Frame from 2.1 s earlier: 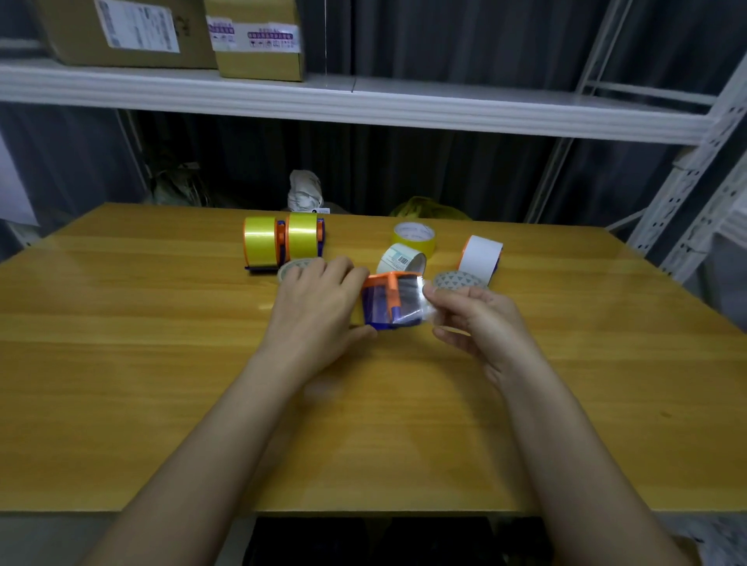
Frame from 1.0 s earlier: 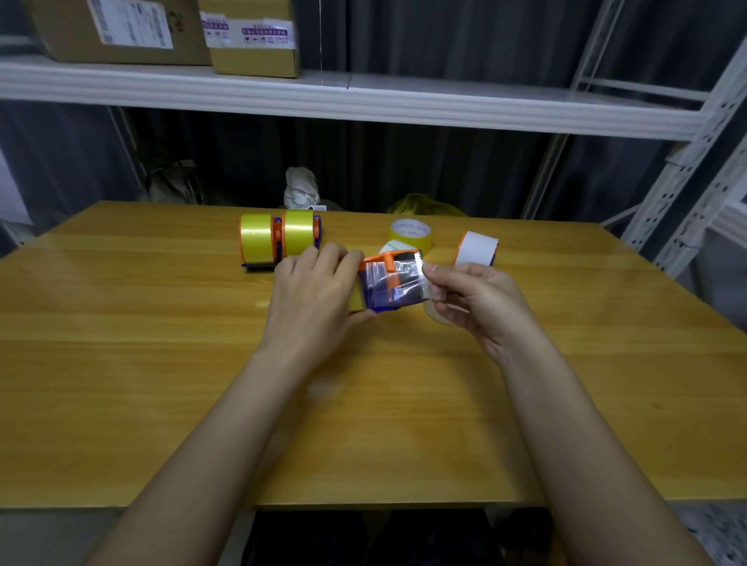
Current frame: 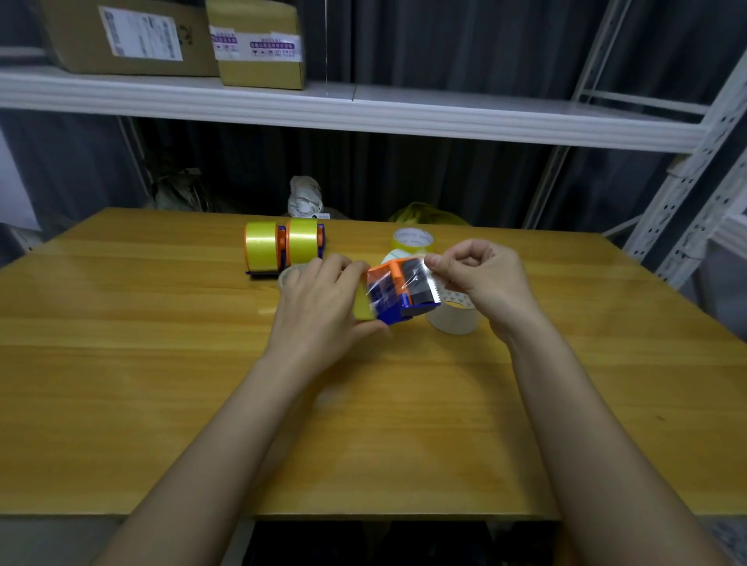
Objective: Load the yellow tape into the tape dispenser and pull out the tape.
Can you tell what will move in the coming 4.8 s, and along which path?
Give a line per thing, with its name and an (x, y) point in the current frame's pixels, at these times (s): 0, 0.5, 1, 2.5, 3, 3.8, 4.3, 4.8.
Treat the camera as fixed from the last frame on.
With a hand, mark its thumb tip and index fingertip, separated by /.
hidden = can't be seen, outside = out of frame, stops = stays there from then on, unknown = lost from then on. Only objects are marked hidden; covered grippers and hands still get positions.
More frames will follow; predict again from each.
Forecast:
orange and blue tape dispenser with yellow tape: (373, 296) (374, 298) (375, 296) (367, 300) (375, 302) (382, 313) (381, 315) (381, 308)
left hand: (390, 325)/(364, 260) (391, 327)/(365, 261) (388, 328)/(364, 262) (378, 327)/(355, 264) (398, 328)/(384, 268) (408, 339)/(382, 295) (405, 338)/(381, 293) (410, 338)/(381, 281)
right hand: (424, 257)/(439, 262) (429, 256)/(446, 261) (438, 250)/(453, 254) (425, 273)/(429, 285) (415, 270)/(426, 288) (418, 286)/(431, 310) (428, 295)/(422, 312) (431, 281)/(427, 300)

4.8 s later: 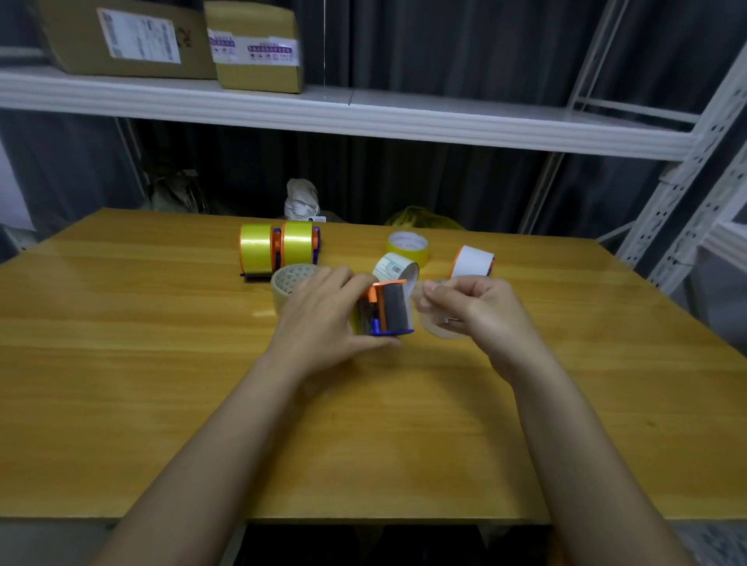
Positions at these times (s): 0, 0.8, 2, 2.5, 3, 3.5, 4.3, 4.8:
orange and blue tape dispenser with yellow tape: (373, 310) (356, 320) (354, 311) (350, 312) (348, 312) (346, 310) (348, 304) (352, 298)
left hand: (402, 341)/(374, 284) (370, 291)/(374, 254) (378, 289)/(344, 258) (370, 284)/(347, 261) (368, 284)/(343, 259) (367, 285)/(343, 257) (366, 266)/(343, 249) (360, 245)/(328, 244)
right hand: (423, 284)/(419, 303) (397, 272)/(381, 269) (395, 264)/(380, 264) (386, 274)/(392, 250) (389, 262)/(381, 245) (382, 270)/(382, 263) (386, 313)/(372, 276) (349, 305)/(375, 269)

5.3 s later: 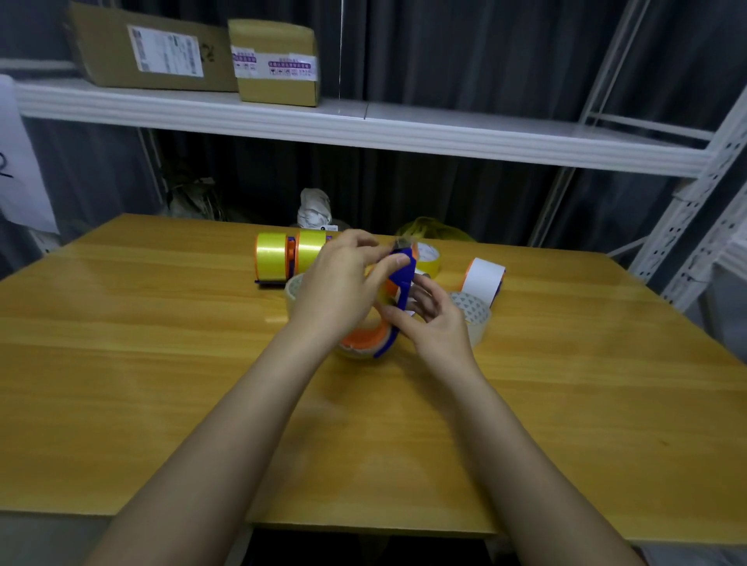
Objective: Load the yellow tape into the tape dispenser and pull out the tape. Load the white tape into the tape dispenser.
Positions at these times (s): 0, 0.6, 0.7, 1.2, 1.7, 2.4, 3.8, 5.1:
orange and blue tape dispenser with yellow tape: (379, 306) (383, 275) (381, 273) (325, 247) (190, 239) (230, 252) stops
orange and blue tape dispenser: (498, 285) (498, 285) (498, 285) (498, 285) (498, 285) (498, 285) (498, 285) (433, 185)
white tape roll: (483, 280) (483, 280) (483, 280) (483, 280) (483, 280) (483, 280) (483, 280) (424, 231)
left hand: (400, 250)/(389, 229) (372, 276)/(354, 252) (373, 278)/(352, 247) (324, 242)/(291, 232) (214, 217)/(156, 225) (242, 219)/(204, 237) (400, 269)/(389, 253) (400, 187)/(418, 202)
right hand: (383, 308)/(407, 271) (399, 281)/(425, 244) (402, 277)/(424, 239) (350, 243)/(349, 225) (286, 257)/(283, 244) (305, 247)/(296, 242) (482, 285)/(473, 272) (419, 259)/(433, 181)

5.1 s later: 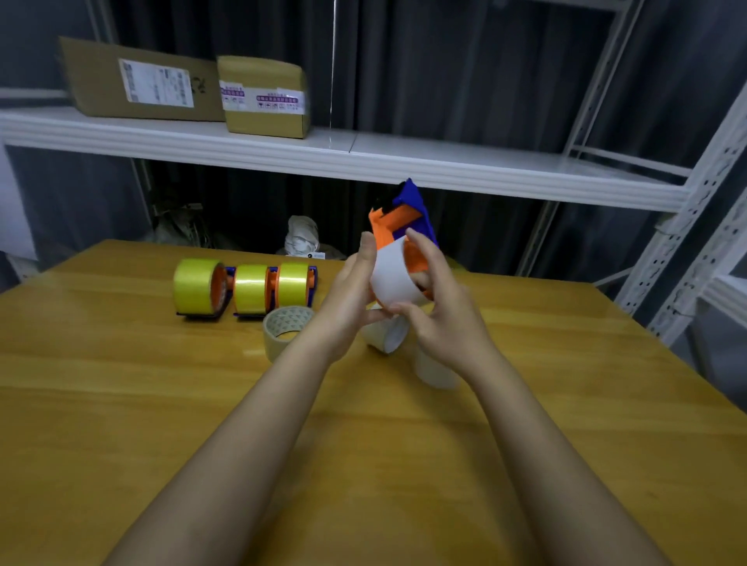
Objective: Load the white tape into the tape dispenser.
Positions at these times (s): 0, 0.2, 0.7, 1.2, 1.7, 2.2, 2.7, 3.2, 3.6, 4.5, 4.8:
orange and blue tape dispenser: (404, 233) (369, 248) (376, 283) (379, 296) (379, 295) (373, 282) (376, 286) (369, 285) (366, 287) (363, 288) (352, 282)
white tape roll: (399, 275) (365, 296) (359, 326) (356, 336) (359, 342) (358, 329) (359, 335) (354, 333) (354, 335) (352, 337) (344, 329)
left hand: (373, 232)/(395, 243) (357, 276)/(357, 274) (339, 300)/(349, 293) (357, 327)/(348, 295) (342, 315)/(360, 316) (342, 313)/(356, 306) (343, 320)/(360, 310) (336, 314)/(356, 305) (335, 317)/(356, 309) (340, 314)/(356, 307) (325, 304)/(346, 303)
right hand: (395, 302)/(407, 225) (351, 328)/(357, 264) (377, 297)/(381, 279) (357, 314)/(371, 290) (360, 321)/(363, 297) (368, 312)/(366, 289) (369, 322)/(367, 295) (360, 318)/(360, 294) (361, 323)/(361, 297) (357, 321)/(363, 295) (369, 313)/(379, 278)

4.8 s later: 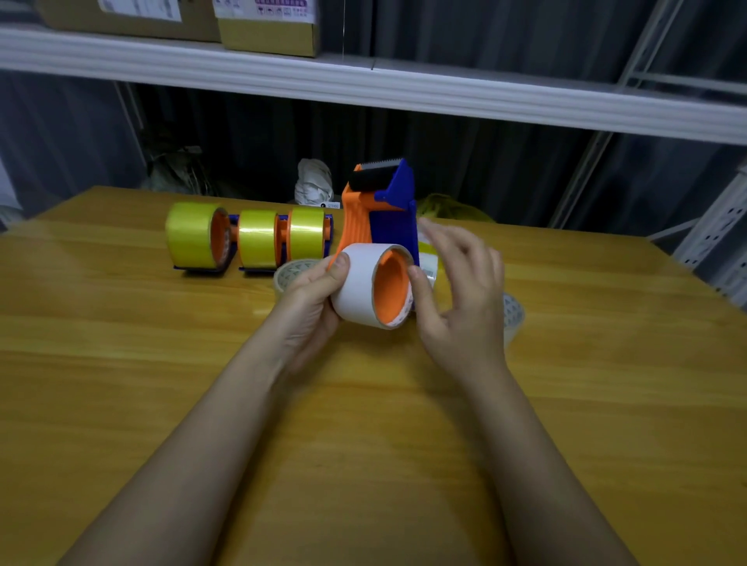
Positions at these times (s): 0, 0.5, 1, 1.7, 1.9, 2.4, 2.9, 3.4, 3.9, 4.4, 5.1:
orange and blue tape dispenser: (381, 229) (403, 260) (402, 277) (384, 350) (386, 347) (381, 363) (411, 335) (405, 351) (399, 358) (400, 353) (406, 353)
white tape roll: (372, 285) (370, 315) (361, 331) (364, 299) (356, 301) (343, 318) (400, 267) (387, 285) (387, 291) (387, 289) (392, 295)
left hand: (351, 252)/(376, 252) (370, 264)/(385, 278) (374, 277)/(384, 298) (346, 258)/(371, 268) (343, 254)/(361, 266) (340, 251)/(345, 278) (407, 286)/(409, 273) (388, 302)/(396, 289) (383, 304)/(392, 300) (382, 298)/(396, 299) (396, 328)/(410, 316)
right hand: (408, 264)/(421, 218) (397, 294)/(382, 262) (387, 314)/(366, 272) (403, 294)/(388, 271) (408, 300)/(390, 278) (376, 348)/(373, 265) (398, 296)/(408, 269) (408, 308)/(400, 285) (411, 320)/(401, 295) (411, 318)/(410, 297) (432, 278)/(404, 272)

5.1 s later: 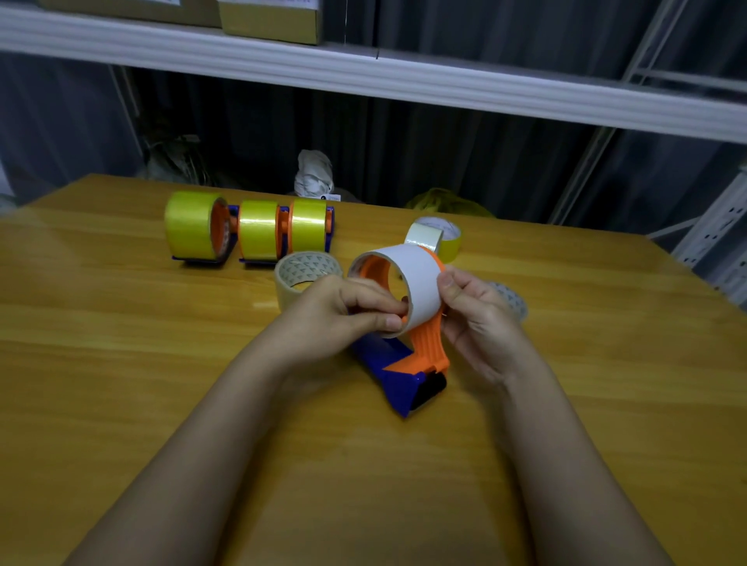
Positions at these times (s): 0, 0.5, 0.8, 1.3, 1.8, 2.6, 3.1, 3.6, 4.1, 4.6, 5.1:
orange and blue tape dispenser: (411, 348) (409, 350) (411, 322) (410, 345) (425, 308) (430, 305) (444, 272) (524, 211) (549, 258) (564, 276) (551, 278)
white tape roll: (397, 289) (397, 291) (410, 263) (400, 281) (388, 286) (350, 263) (324, 250) (399, 205) (427, 221) (424, 228) (375, 235)
left hand: (401, 322)/(416, 311) (406, 322)/(418, 314) (428, 300)/(385, 195) (424, 304)/(403, 231) (404, 257)/(396, 234) (349, 240)/(342, 217) (310, 224)/(301, 206) (397, 165)/(380, 161) (431, 182)/(415, 175) (426, 192)/(409, 183) (353, 194)/(352, 194)
right hand: (438, 273)/(409, 266) (435, 279)/(408, 265) (433, 265)/(426, 255) (437, 249)/(416, 226) (433, 261)/(424, 236) (494, 243)/(456, 234) (518, 212)/(461, 226) (558, 128)/(530, 162) (555, 176)/(537, 221) (513, 206)/(504, 192) (400, 271)/(382, 239)

